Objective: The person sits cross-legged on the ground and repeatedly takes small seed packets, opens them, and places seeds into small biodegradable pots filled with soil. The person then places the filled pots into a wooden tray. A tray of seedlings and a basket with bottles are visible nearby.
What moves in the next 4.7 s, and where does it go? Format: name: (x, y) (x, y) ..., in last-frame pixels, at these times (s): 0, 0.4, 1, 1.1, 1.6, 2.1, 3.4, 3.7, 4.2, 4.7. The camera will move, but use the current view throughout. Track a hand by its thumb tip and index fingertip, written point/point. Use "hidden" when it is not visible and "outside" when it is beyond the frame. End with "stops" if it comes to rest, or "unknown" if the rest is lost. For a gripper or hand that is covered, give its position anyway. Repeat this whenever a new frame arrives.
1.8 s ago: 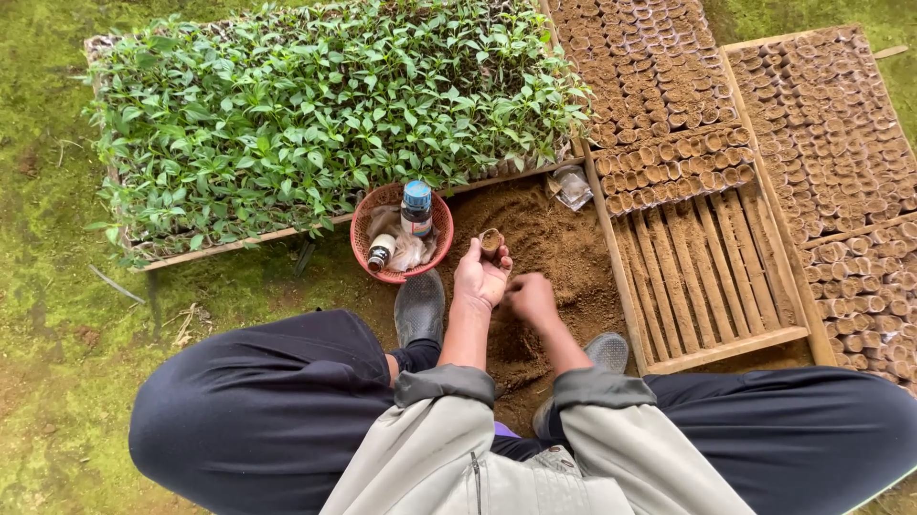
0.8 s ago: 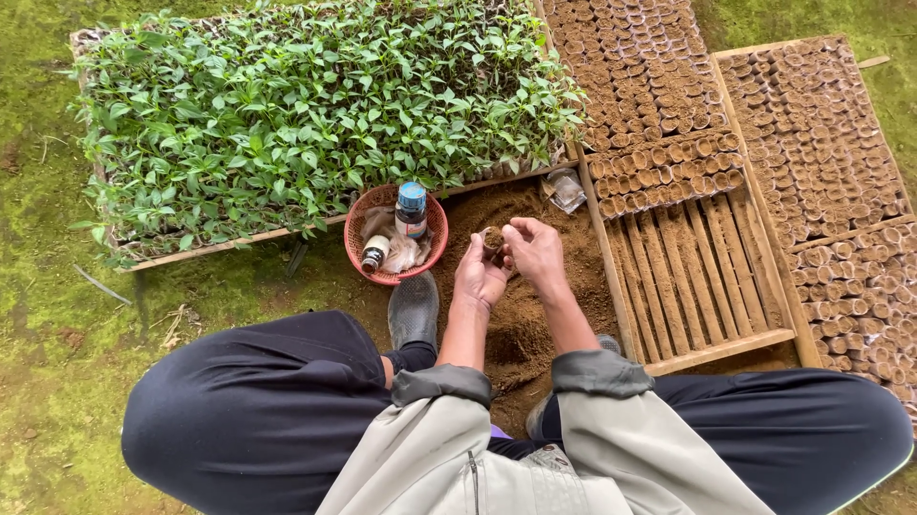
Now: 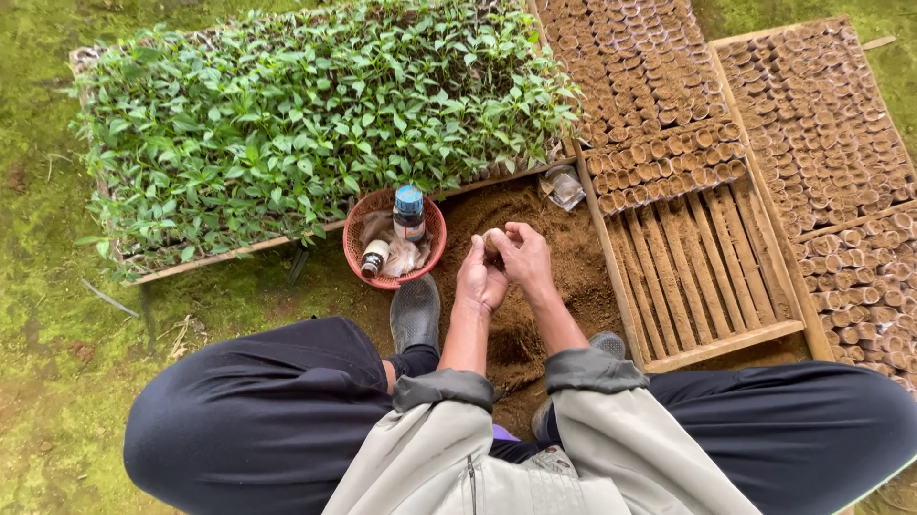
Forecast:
small soil-filled plastic pot: (491, 246) (494, 248) (502, 254) (512, 257) (541, 251) (613, 244) (745, 167) (743, 168) (744, 178) (744, 178)
left hand: (472, 236)/(488, 234) (472, 238)/(489, 236) (489, 233)/(512, 243) (492, 231)/(515, 243) (526, 225)/(537, 243) (606, 232)/(608, 243) (624, 235)/(588, 204) (623, 234)/(588, 204) (626, 239)/(594, 205) (510, 238)/(508, 255)
right hand: (492, 238)/(502, 232) (494, 244)/(504, 235) (507, 242)/(503, 251) (522, 243)/(517, 247) (554, 248)/(553, 239) (624, 239)/(625, 230) (748, 168)/(747, 169) (746, 166)/(747, 169) (702, 212)/(694, 215) (542, 248)/(536, 251)

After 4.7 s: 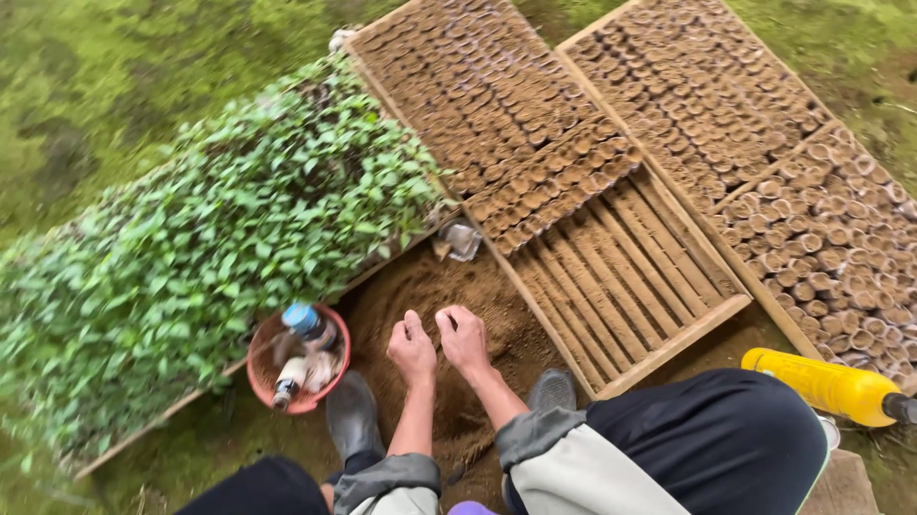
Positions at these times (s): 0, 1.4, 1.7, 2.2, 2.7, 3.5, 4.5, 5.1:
small clear plastic pot sleeve: hidden (459, 243) (463, 237) (432, 301) (431, 326) (429, 342) (420, 338) (402, 341)
left hand: (411, 314)/(418, 328) (371, 321)/(390, 320) (379, 319)/(396, 321) (411, 311)/(420, 310) (432, 333)/(414, 320) (415, 336)/(408, 328) (423, 347)/(426, 347) (393, 351)/(398, 350)
right hand: (439, 316)/(436, 320) (461, 242)/(464, 242) (465, 241)/(464, 239) (440, 296)/(437, 307) (439, 333)/(439, 325) (436, 331)/(437, 339) (419, 339)/(425, 344) (416, 341)/(416, 337)

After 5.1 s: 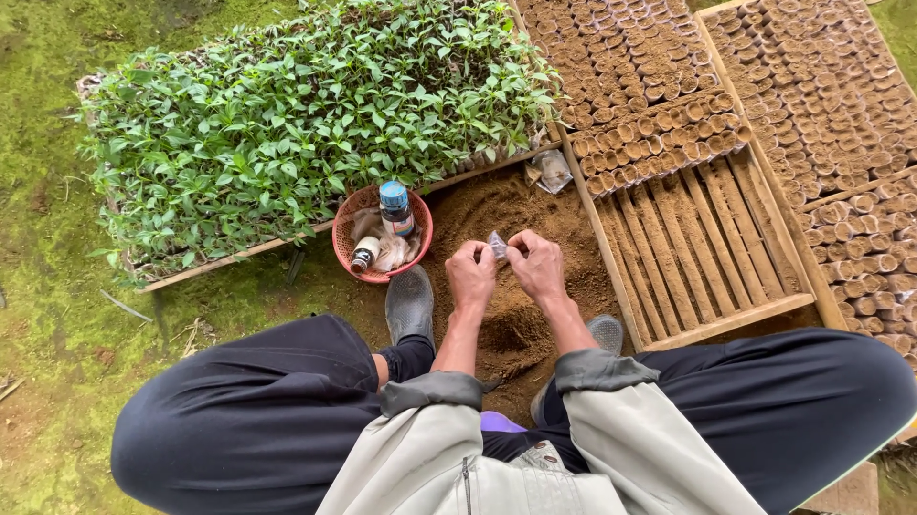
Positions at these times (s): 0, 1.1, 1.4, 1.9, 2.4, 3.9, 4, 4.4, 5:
small clear plastic pot sleeve: (497, 246) (480, 237) (485, 238) (487, 239) (487, 241) (487, 266) (488, 265) (479, 262) (470, 251)
left hand: (489, 252)/(492, 253) (473, 246)/(476, 247) (479, 245)/(484, 248) (485, 245)/(490, 251) (490, 248)/(493, 251) (483, 252)/(485, 248) (484, 251)/(486, 246) (476, 247)/(478, 242) (454, 240)/(468, 233)
right hand: (509, 251)/(509, 249) (492, 279)/(489, 274) (505, 238)/(502, 232) (504, 241)/(499, 233) (501, 244)/(493, 233) (499, 267)/(495, 261) (499, 268)/(492, 259) (487, 270)/(483, 262) (475, 276)/(469, 251)

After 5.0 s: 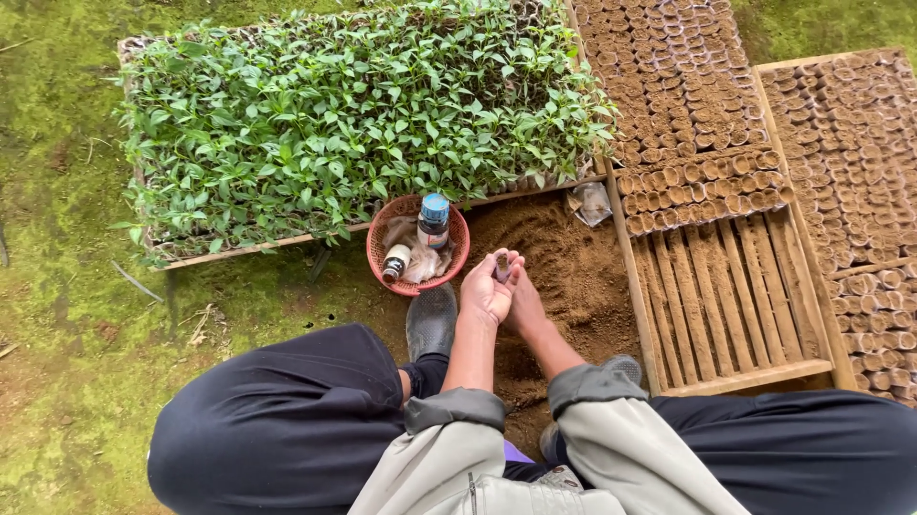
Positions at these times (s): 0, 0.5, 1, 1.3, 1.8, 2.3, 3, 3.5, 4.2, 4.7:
right hand: (501, 292)/(499, 267) (511, 321)/(508, 319) (535, 260)/(531, 254) (531, 259)/(526, 252) (529, 264)/(518, 258) (516, 286)/(511, 278) (532, 272)/(526, 248) (529, 275)/(511, 264) (520, 276)/(511, 260) (518, 276)/(525, 254)

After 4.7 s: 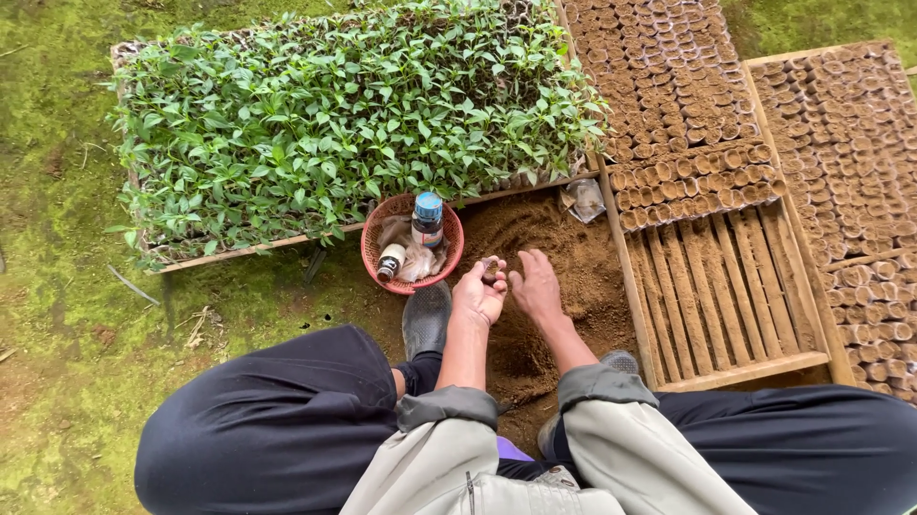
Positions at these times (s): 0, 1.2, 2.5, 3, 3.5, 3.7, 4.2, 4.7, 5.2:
left hand: (477, 260)/(492, 256) (489, 251)/(501, 244) (492, 256)/(498, 255) (490, 254)/(502, 248) (475, 253)/(487, 250) (479, 250)/(491, 246) (485, 252)/(496, 247) (486, 252)/(497, 245) (490, 248)/(504, 241)
right hand: (514, 275)/(520, 253) (525, 252)/(520, 245) (516, 269)/(512, 262) (508, 277)/(505, 261) (504, 314)/(511, 296) (499, 324)/(503, 311) (525, 273)/(525, 267) (513, 256)/(503, 249) (505, 258)/(511, 252)

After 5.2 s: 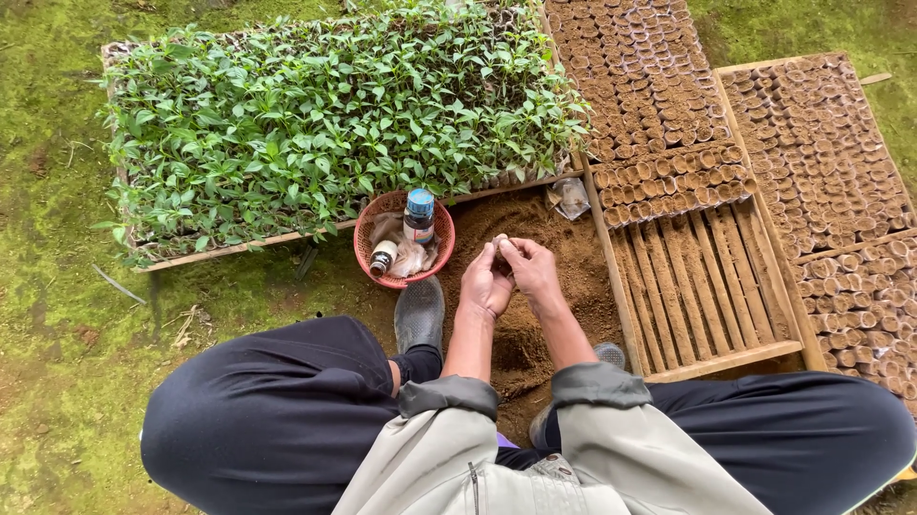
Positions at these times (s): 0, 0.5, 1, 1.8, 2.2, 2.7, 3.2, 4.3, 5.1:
small clear plastic pot sleeve: (500, 256) (497, 258) (498, 259) (488, 260) (492, 262) (491, 264) (492, 263) (629, 221) (614, 221)
left hand: (486, 241)/(499, 235) (485, 245)/(497, 239) (486, 248)/(498, 242) (473, 247)/(481, 242) (479, 245)/(484, 238) (477, 251)/(487, 243) (483, 247)/(500, 251) (619, 226)/(603, 229) (615, 221)/(597, 224)
right hand: (502, 250)/(507, 245) (498, 255)/(503, 254) (502, 258)/(507, 259) (506, 292)/(501, 289) (495, 250)/(499, 241) (497, 245)/(505, 243) (513, 245)/(518, 243) (631, 217)/(631, 217) (617, 215)/(616, 217)

